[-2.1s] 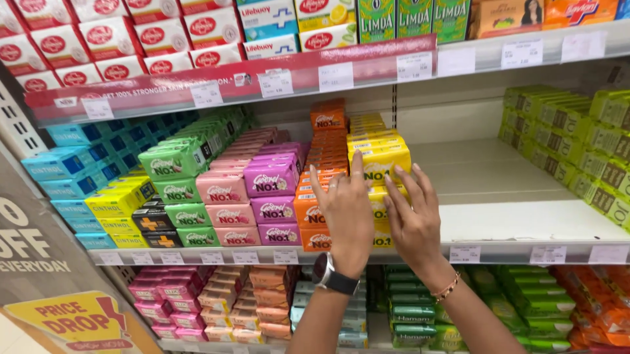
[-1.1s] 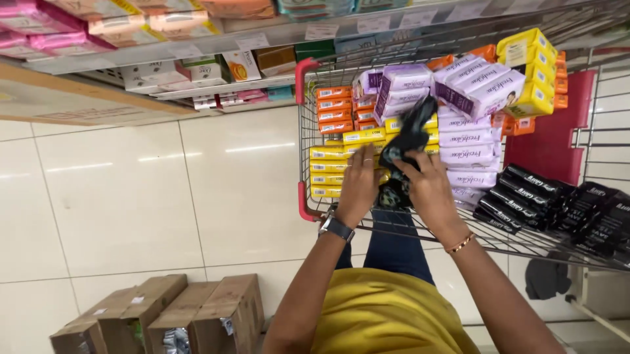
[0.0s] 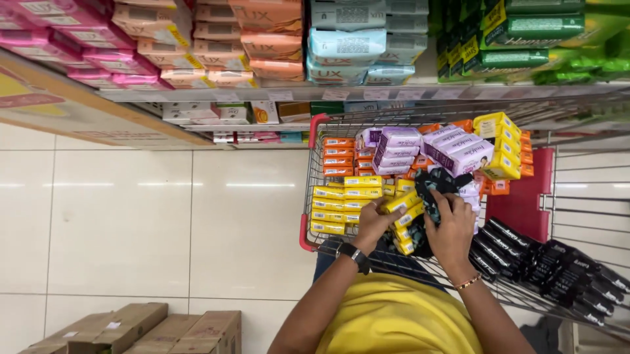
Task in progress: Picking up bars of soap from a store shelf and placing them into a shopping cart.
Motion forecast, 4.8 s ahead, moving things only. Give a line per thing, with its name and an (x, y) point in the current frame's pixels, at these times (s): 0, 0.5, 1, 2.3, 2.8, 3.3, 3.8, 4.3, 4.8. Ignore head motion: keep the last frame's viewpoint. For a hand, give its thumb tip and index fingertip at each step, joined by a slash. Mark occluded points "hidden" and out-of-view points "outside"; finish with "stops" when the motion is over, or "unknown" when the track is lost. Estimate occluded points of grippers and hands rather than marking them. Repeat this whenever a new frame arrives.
black patterned cloth: (435, 192) (460, 219) (463, 205) hidden hidden hidden hidden hidden (482, 205)
yellow soap multipack: (406, 216) (414, 229) (447, 215) hidden hidden hidden hidden hidden hidden
left hand: (402, 207)/(390, 200) (422, 237)/(394, 211) (444, 209)/(423, 169) unknown
right hand: (427, 214)/(434, 190) (488, 203)/(490, 203) (455, 189)/(461, 174) outside unknown

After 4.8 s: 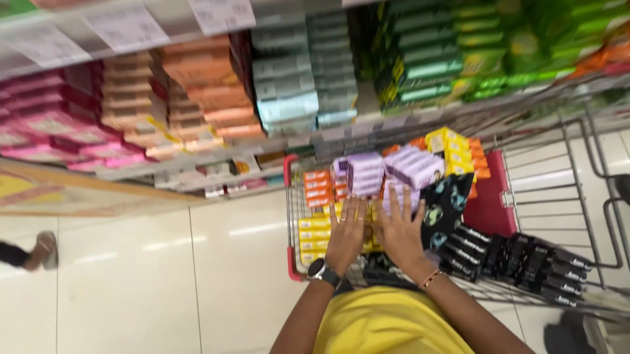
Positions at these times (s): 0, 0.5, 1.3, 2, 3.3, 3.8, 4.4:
black patterned cloth: (446, 206) (422, 211) (363, 201) (366, 210) hidden hidden hidden
yellow soap multipack: hidden (340, 219) (332, 230) (345, 196) (412, 90) hidden outside
left hand: (359, 228)/(359, 198) (359, 239)/(323, 211) (344, 245)/(336, 219) (335, 208)/(342, 204) unknown
right hand: (373, 225)/(375, 197) (406, 233)/(399, 218) (340, 242)/(331, 202) (354, 242)/(346, 221) (424, 109)/(436, 78) outside outside

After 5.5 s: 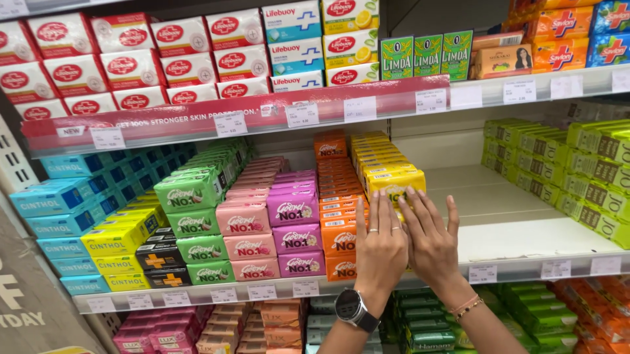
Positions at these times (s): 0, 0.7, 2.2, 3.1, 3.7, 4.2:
yellow soap multipack: (396, 184) (414, 246) stops
left hand: (400, 225)/(387, 200) (427, 336)/(423, 296) outside outside outside outside
right hand: (404, 223)/(403, 198) (428, 333)/(431, 300) outside outside outside outside

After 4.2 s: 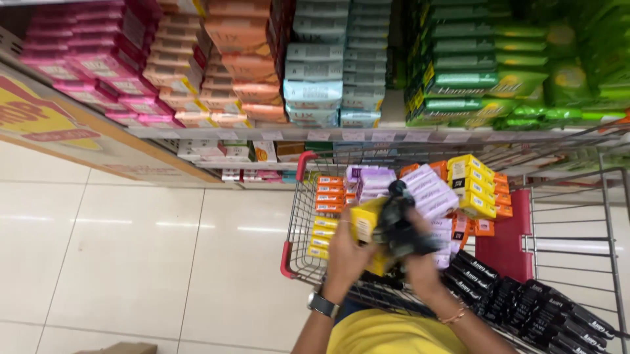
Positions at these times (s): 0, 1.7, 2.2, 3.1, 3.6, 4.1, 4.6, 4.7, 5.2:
black patterned cloth: (402, 226) hidden hidden hidden hidden hidden (417, 264) (417, 264) (391, 241)
yellow soap multipack: (369, 228) (407, 179) hidden hidden hidden hidden hidden hidden hidden
left hand: (374, 242)/(353, 210) (366, 176)/(363, 159) outside outside outside outside (439, 149)/(418, 82) (413, 194)/(390, 145) (381, 279)/(365, 241)
right hand: (403, 241)/(404, 220) (424, 216)/(432, 185) outside unknown

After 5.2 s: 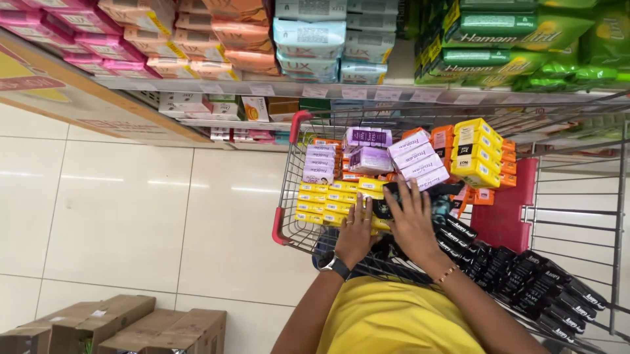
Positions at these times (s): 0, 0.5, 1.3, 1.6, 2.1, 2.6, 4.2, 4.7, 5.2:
black patterned cloth: (396, 202) (388, 227) (380, 234) (385, 229) (380, 195) (403, 175) hidden hidden hidden
yellow soap multipack: (372, 195) (374, 196) (379, 194) (373, 197) (371, 216) (383, 210) (402, 172) (405, 137) (461, 61)
left hand: (380, 239)/(367, 200) (370, 202)/(354, 194) (373, 205)/(362, 191) (375, 204)/(362, 192) (385, 209)/(358, 181) (386, 203)/(366, 181) (388, 192)/(365, 146) (368, 112)/(389, 108) (398, 61)/(387, 17)
right hand: (390, 223)/(386, 189) (403, 241)/(391, 216) (388, 230)/(384, 207) (392, 219)/(394, 200) (382, 215)/(375, 195) (407, 185)/(408, 171) (401, 204)/(401, 184) unknown

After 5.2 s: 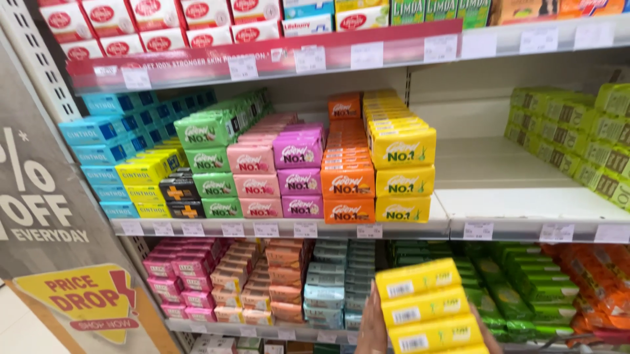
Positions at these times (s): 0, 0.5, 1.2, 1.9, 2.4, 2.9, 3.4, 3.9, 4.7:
yellow soap multipack: (430, 310) (404, 126) (394, 111) (400, 108) hidden hidden hidden hidden hidden
left hand: (392, 311)/(378, 285) (405, 146)/(366, 108) (393, 150)/(385, 124) (400, 158)/(394, 128) (395, 323)/(398, 292) outside outside outside outside
right hand: outside/(481, 332) (408, 158)/(433, 115) (399, 148)/(397, 124) (405, 148)/(401, 125) (408, 320)/(407, 297) outside outside outside outside

